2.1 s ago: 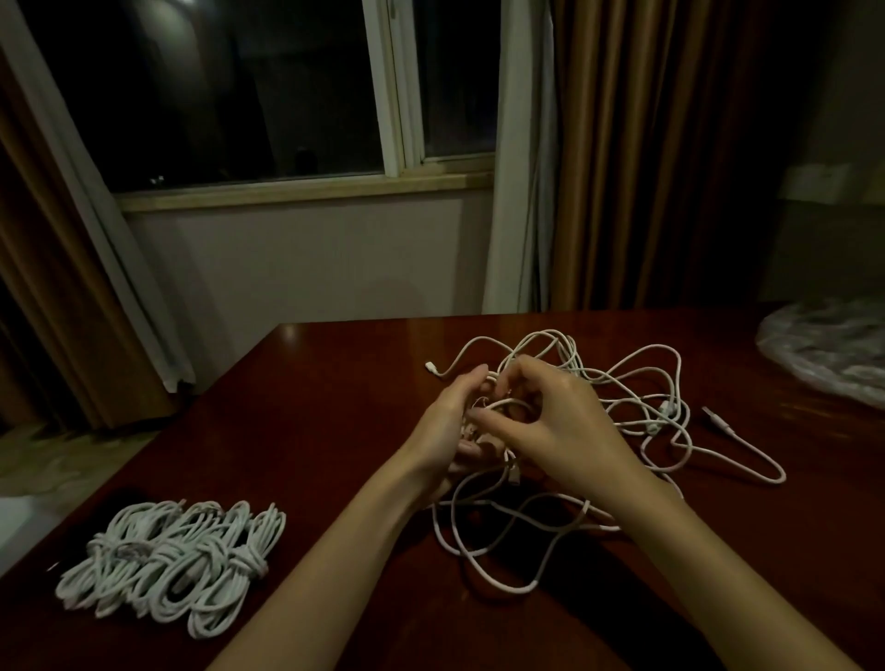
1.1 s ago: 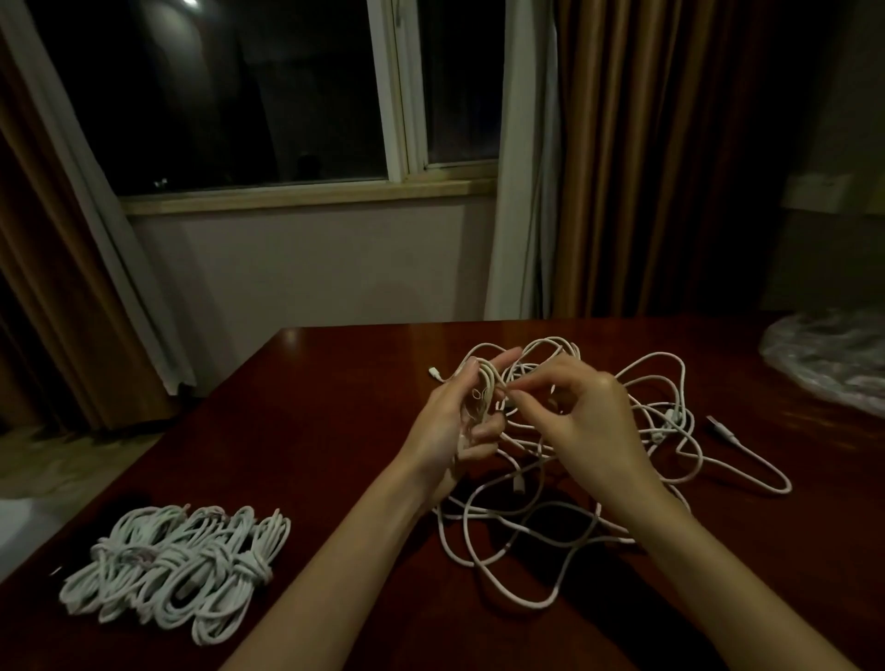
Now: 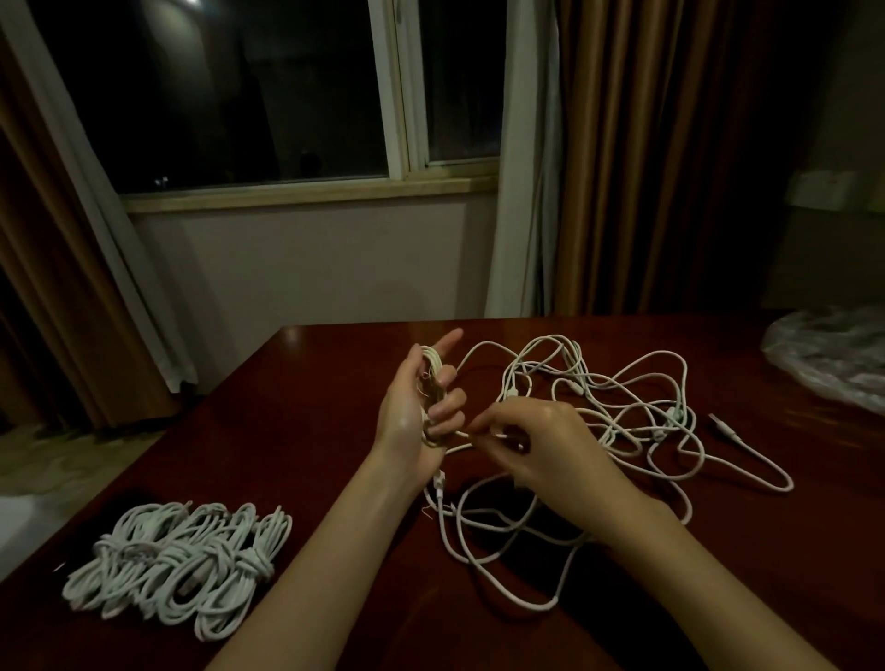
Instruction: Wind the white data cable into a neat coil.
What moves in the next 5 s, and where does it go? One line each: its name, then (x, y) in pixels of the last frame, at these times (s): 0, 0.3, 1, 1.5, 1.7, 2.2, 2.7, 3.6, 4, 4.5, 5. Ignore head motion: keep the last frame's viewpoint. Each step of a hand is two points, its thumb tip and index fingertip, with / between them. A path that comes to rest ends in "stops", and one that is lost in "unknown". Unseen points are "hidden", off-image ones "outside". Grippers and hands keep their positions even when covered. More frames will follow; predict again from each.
off-white data cable: (433, 387) (436, 381) (491, 431) (481, 419) (494, 434) (492, 411) (491, 399) (447, 386) (489, 405) (480, 410) (489, 398)
left hand: (422, 344)/(461, 335) (422, 341)/(461, 337) (497, 381)/(515, 430) (482, 376)/(502, 418) (506, 376)/(535, 423) (538, 412)/(538, 442) (520, 394)/(499, 434) (440, 357)/(481, 367) (493, 372)/(515, 407) (469, 356)/(515, 406) (478, 395)/(476, 426)
right hand: (471, 439)/(460, 429) (479, 443)/(473, 436) (464, 456)/(482, 415) (487, 435)/(489, 434) (491, 422)/(485, 411) (506, 395)/(520, 396) (515, 381)/(514, 377) (523, 380)/(525, 322) (508, 379)/(498, 367) (504, 380)/(496, 369) (518, 370)/(510, 354)

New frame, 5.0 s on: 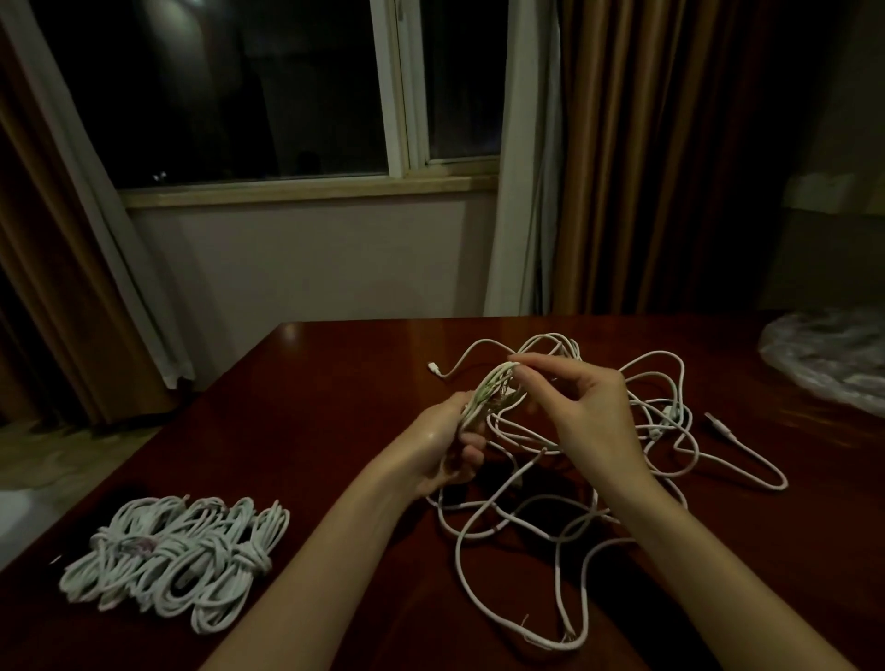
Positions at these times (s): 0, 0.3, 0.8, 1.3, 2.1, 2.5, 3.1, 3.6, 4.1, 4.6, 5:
off-white data cable: (488, 394) (464, 397) (475, 382) (507, 421) (501, 430) (483, 399) (472, 421) (497, 448) (482, 402) (456, 412) (493, 410)
left hand: (476, 392)/(475, 422) (438, 364)/(435, 409) (441, 346)/(457, 399) (484, 371)/(467, 424) (479, 373)/(465, 427) (455, 362)/(463, 396) (449, 377)/(440, 426) (479, 399)/(460, 440) (460, 367)/(472, 403) (444, 373)/(440, 426) (465, 365)/(471, 405)
right hand: (517, 367)/(510, 351) (494, 389)/(493, 407) (465, 415)/(454, 434) (497, 372)/(494, 384) (478, 391)/(475, 412) (481, 394)/(472, 421) (469, 438)/(478, 478) (479, 413)/(498, 416) (482, 384)/(471, 406) (445, 421)/(447, 451) (491, 381)/(488, 394)

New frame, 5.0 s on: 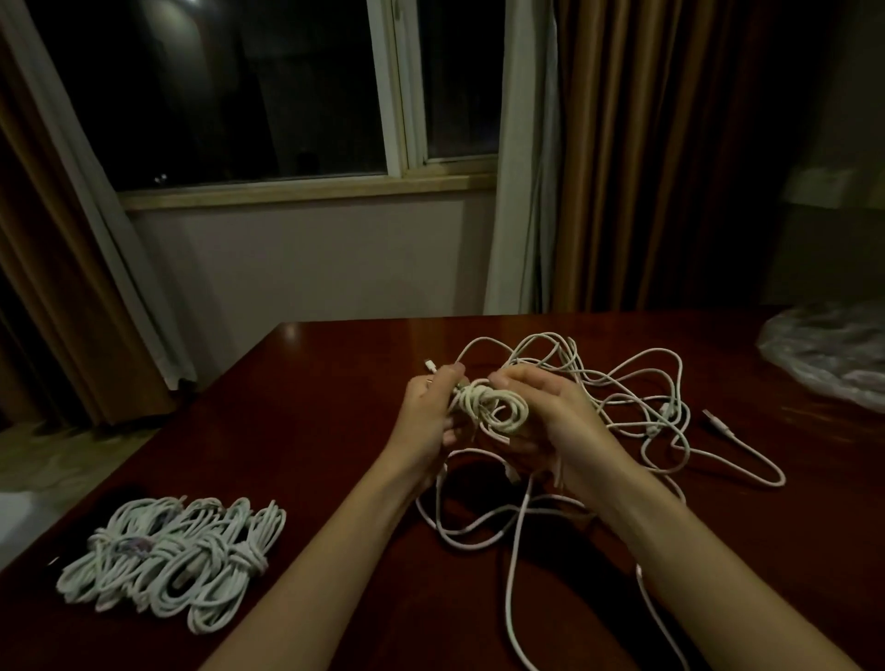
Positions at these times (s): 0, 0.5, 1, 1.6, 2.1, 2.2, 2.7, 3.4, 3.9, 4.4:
off-white data cable: (488, 408) (455, 393) (483, 423) (503, 417) (485, 373) (468, 375) (472, 381) (484, 388) (500, 377) (508, 385)
left hand: (460, 364)/(466, 404) (419, 353)/(420, 409) (460, 374)/(450, 418) (514, 396)/(501, 365) (471, 348)/(496, 355) (461, 342)/(488, 350) (470, 360)/(499, 366) (483, 363)/(507, 375) (501, 373)/(504, 372) (513, 383)/(512, 376)
right hand: (485, 380)/(482, 393) (437, 415)/(427, 437) (482, 401)/(485, 407) (506, 390)/(497, 398) (510, 375)/(502, 369) (503, 378)/(498, 371) (496, 383)/(485, 365) (512, 388)/(502, 371) (509, 386)/(505, 395) (508, 384)/(508, 378)

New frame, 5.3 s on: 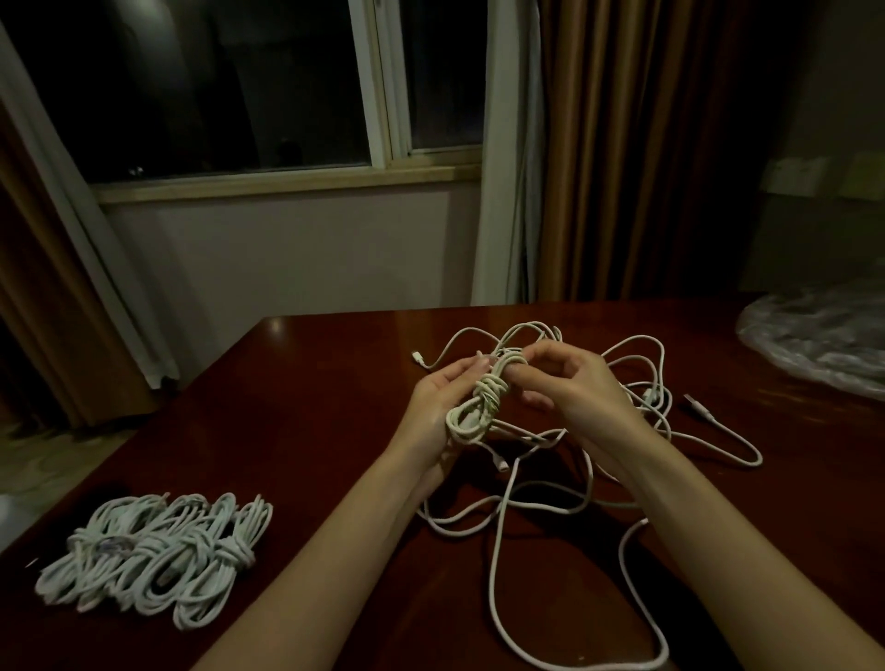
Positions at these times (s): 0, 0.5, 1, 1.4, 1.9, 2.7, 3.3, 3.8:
off-white data cable: (483, 397) (519, 395) (494, 380) (484, 395) (311, 492) (279, 548) stops
white data cable: (633, 398) (633, 398) (633, 398) (633, 398) (633, 398) (633, 398) (499, 480) (517, 430)
left hand: (491, 361)/(508, 364) (507, 405)/(503, 384) (481, 379)/(481, 361) (471, 388)/(471, 375) (301, 489)/(304, 476) (291, 477)/(299, 475) (481, 468)/(483, 462) (494, 431)/(503, 417)
right hand: (500, 369)/(508, 366) (528, 360)/(534, 358) (509, 376)/(503, 353) (494, 395)/(491, 375) (310, 489)/(324, 469) (318, 492)/(321, 484) (495, 447)/(489, 447) (527, 440)/(520, 449)

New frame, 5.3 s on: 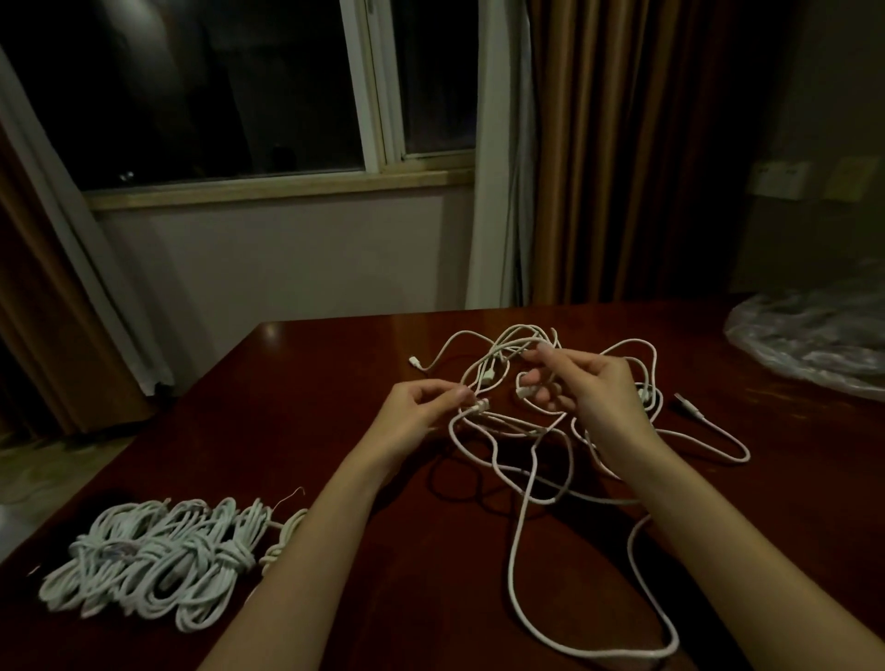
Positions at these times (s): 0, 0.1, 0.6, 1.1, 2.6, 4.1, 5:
white data cable: (498, 422) (494, 414) (456, 411) (496, 393) (534, 347) (552, 369) (504, 376)
left hand: (468, 389)/(477, 393) (465, 380)/(476, 383) (420, 351)/(430, 348) (486, 363)/(514, 390) (506, 401)/(518, 393) (507, 370)/(518, 397) (434, 336)/(459, 359)
right hand: (541, 343)/(522, 356) (543, 343)/(522, 353) (465, 431)/(462, 400) (513, 355)/(503, 396) (531, 331)/(533, 365) (551, 326)/(534, 336) (570, 345)/(586, 389)

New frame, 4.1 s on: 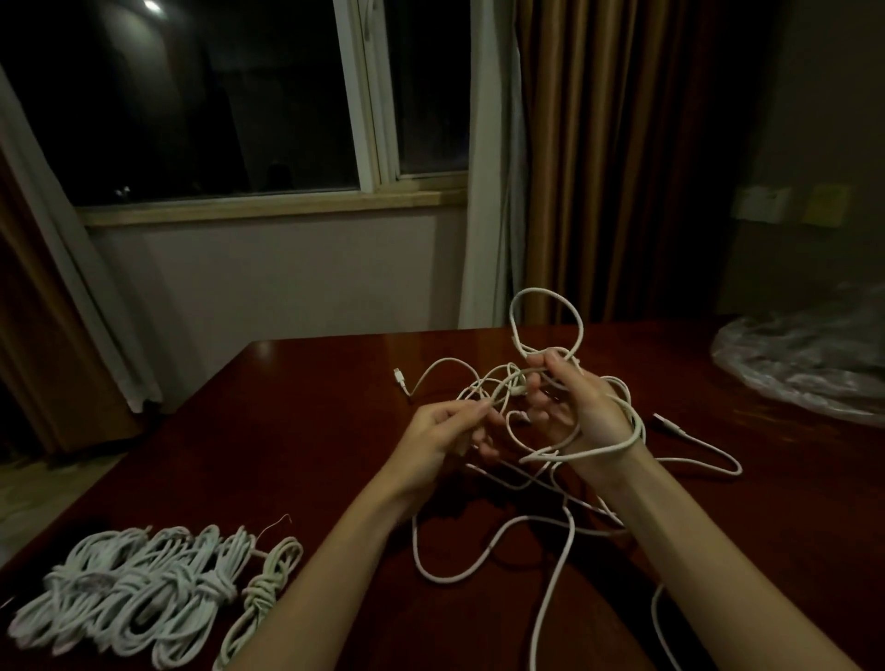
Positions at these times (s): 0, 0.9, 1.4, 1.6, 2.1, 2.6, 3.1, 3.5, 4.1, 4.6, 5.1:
white data cable: (539, 394) (493, 401) (477, 400) (474, 410) (458, 434) (448, 444) (469, 438) (470, 437) (466, 418) (454, 425) (430, 443)
left hand: (495, 394)/(507, 422) (423, 360)/(447, 383) (437, 369)/(446, 409) (437, 366)/(432, 413) (398, 368)/(414, 402) (377, 363)/(394, 403) (476, 383)/(516, 428) (484, 387)/(479, 455) (501, 410)/(467, 452) (434, 371)/(486, 389) (376, 370)/(388, 402)
right hand: (539, 350)/(522, 361) (558, 369)/(574, 412) (492, 396)/(490, 362) (488, 410)/(487, 409) (465, 435)/(459, 424) (467, 441)/(464, 435) (440, 461)/(452, 419) (478, 411)/(465, 407) (481, 394)/(477, 397) (480, 402)/(470, 390) (458, 445)/(448, 436)

